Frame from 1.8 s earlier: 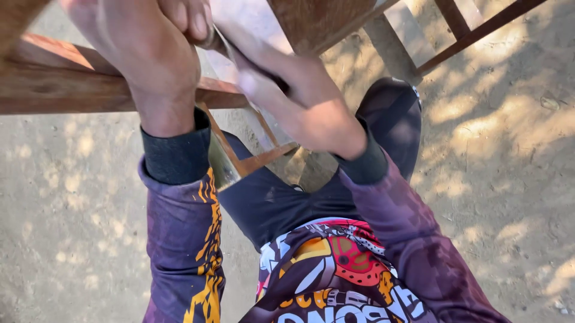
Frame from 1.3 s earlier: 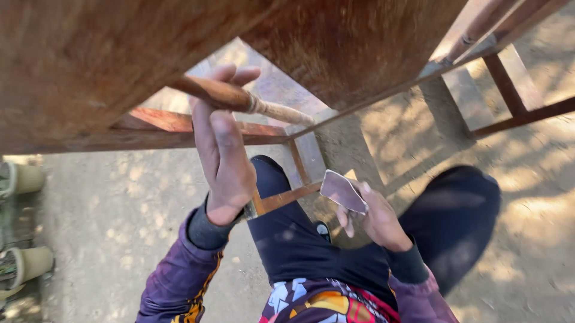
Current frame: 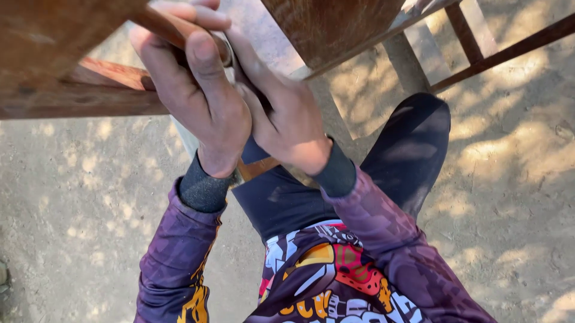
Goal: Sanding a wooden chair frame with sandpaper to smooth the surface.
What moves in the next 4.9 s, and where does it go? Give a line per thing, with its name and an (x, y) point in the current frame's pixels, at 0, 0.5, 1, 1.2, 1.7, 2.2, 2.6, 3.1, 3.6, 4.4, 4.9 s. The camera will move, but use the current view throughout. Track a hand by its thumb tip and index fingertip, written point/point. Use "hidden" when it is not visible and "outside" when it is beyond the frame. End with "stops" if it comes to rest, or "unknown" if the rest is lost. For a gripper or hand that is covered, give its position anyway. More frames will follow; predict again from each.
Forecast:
folded maroon sandpaper: (244, 79) (248, 85) (249, 72) (245, 76) (250, 83) (251, 81) (246, 70) (251, 79) (247, 72) (256, 65) (255, 70)
left hand: (193, 44)/(201, 34) (199, 39)/(205, 32) (202, 32)/(198, 28) (203, 32)/(198, 30) (199, 33)/(195, 27) (202, 27)/(192, 21) (198, 23)/(179, 11) (195, 23)/(174, 8) (193, 25)/(131, 8) (207, 21)/(204, 14) outside/(197, 23)
right hand: (242, 92)/(239, 37) (250, 103)/(245, 52) (247, 91)/(247, 35) (246, 98)/(247, 46) (250, 102)/(245, 53) (249, 106)/(248, 53) (246, 92)/(244, 44) (245, 96)/(248, 43) (246, 87)/(247, 35) (242, 69)/(242, 23) (247, 85)/(250, 34)

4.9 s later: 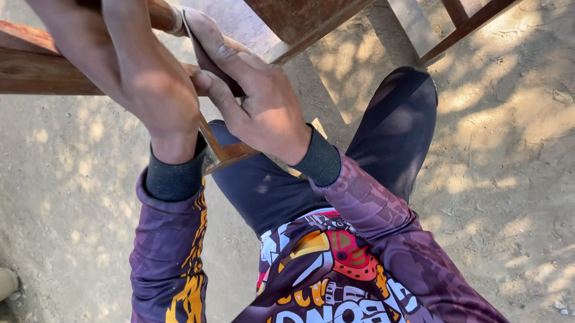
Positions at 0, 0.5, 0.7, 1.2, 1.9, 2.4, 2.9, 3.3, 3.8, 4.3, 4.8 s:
folded maroon sandpaper: (210, 59) (200, 50) (208, 68) (191, 54) (199, 77) (198, 59) (189, 53) (200, 49) (193, 57) (209, 66) (205, 65)
left hand: outside/(115, 10) (180, 166)/outside outside (93, 20)/outside outside outside outside outside unknown
right hand: (204, 76)/(197, 19) (196, 83)/(192, 24) (204, 88)/(197, 27) (188, 70)/(175, 8) (192, 103)/(188, 40) (185, 82)/(189, 17) (183, 77)/(185, 17) (190, 82)/(193, 23) (184, 88)/(191, 28) (192, 98)/(199, 51) (197, 88)/(193, 25)

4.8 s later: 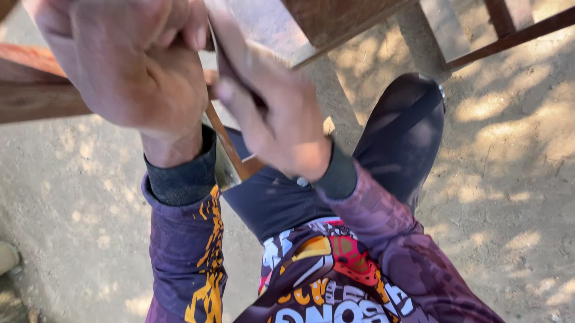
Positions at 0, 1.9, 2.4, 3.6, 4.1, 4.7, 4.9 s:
folded maroon sandpaper: (230, 65) (305, 92) (327, 84) (284, 95) (279, 82) (278, 107) (273, 92)
right hand: (220, 87)/(221, 25) (361, 81)/(290, 105) (348, 92)/(307, 76) (289, 84)/(286, 90) (290, 60)/(274, 78) (285, 85)/(255, 91) (285, 92)/(284, 93)

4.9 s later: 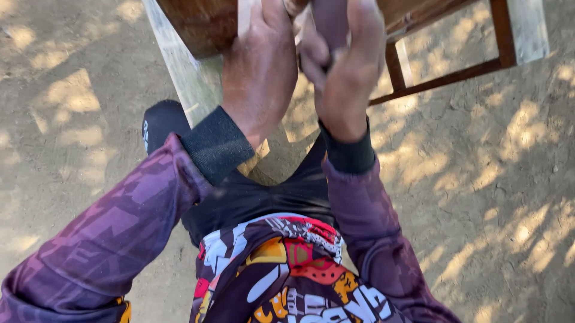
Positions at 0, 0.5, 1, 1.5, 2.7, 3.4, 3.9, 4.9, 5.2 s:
folded maroon sandpaper: (331, 20) (335, 27) (318, 33) (319, 29) (319, 20) (323, 20) (314, 33) (322, 25) (327, 27)
left hand: (275, 23)/(278, 17) (272, 25)/(274, 27) (266, 26)/(267, 28) (269, 34)/(270, 22) (263, 31)/(271, 34) (288, 31)/(266, 13) (266, 30)/(267, 36) (283, 26)/(268, 24) (296, 28)/(267, 14)
right hand: (360, 12)/(326, 32) (351, 24)/(319, 62) (342, 17)/(325, 55) (344, 14)/(308, 32) (340, 4)/(318, 46) (341, 22)/(304, 30) (347, 16)/(321, 47) (341, 31)/(295, 25) (344, 28)/(317, 66)

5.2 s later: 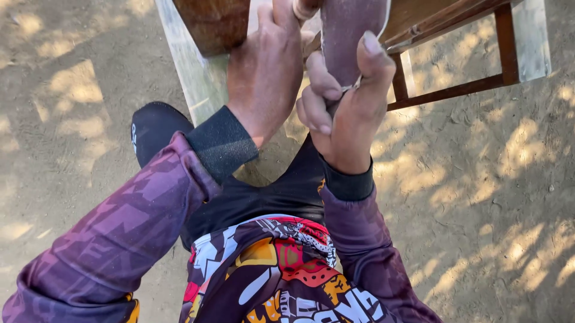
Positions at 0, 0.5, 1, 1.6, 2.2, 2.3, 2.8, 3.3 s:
folded maroon sandpaper: (350, 36) (347, 41) (350, 39) (351, 39) (344, 70) (340, 79) (340, 76) (338, 64)
left hand: (310, 34)/(284, 18) (286, 46)/(292, 32) (294, 41)/(288, 24) (292, 37)/(288, 28) (296, 42)/(291, 60) (281, 50)/(292, 66) (291, 60)/(289, 73) (272, 58)/(285, 67)
right hand: (369, 38)/(335, 73) (368, 26)/(346, 56) (368, 42)/(337, 19) (374, 37)/(332, 31) (371, 52)/(345, 63) (369, 66)/(328, 85) (365, 57)/(335, 70) (355, 67)/(346, 59)

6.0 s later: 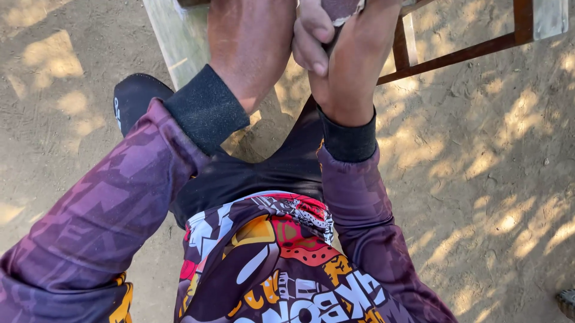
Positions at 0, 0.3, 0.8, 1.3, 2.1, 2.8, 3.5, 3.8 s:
folded maroon sandpaper: (341, 8) (336, 17) (336, 7) (345, 2) (343, 12) (344, 17) outside outside
left hand: (274, 5)/(280, 13) outside/(279, 14) outside/(279, 12) (264, 8)/(275, 12) (273, 4)/(282, 25) (270, 11)/(280, 27) outside outside
right hand: outside outside/(336, 26) outside/(326, 11) outside/(338, 20) outside/(340, 9) outside/(334, 27) outside/(323, 16) outside

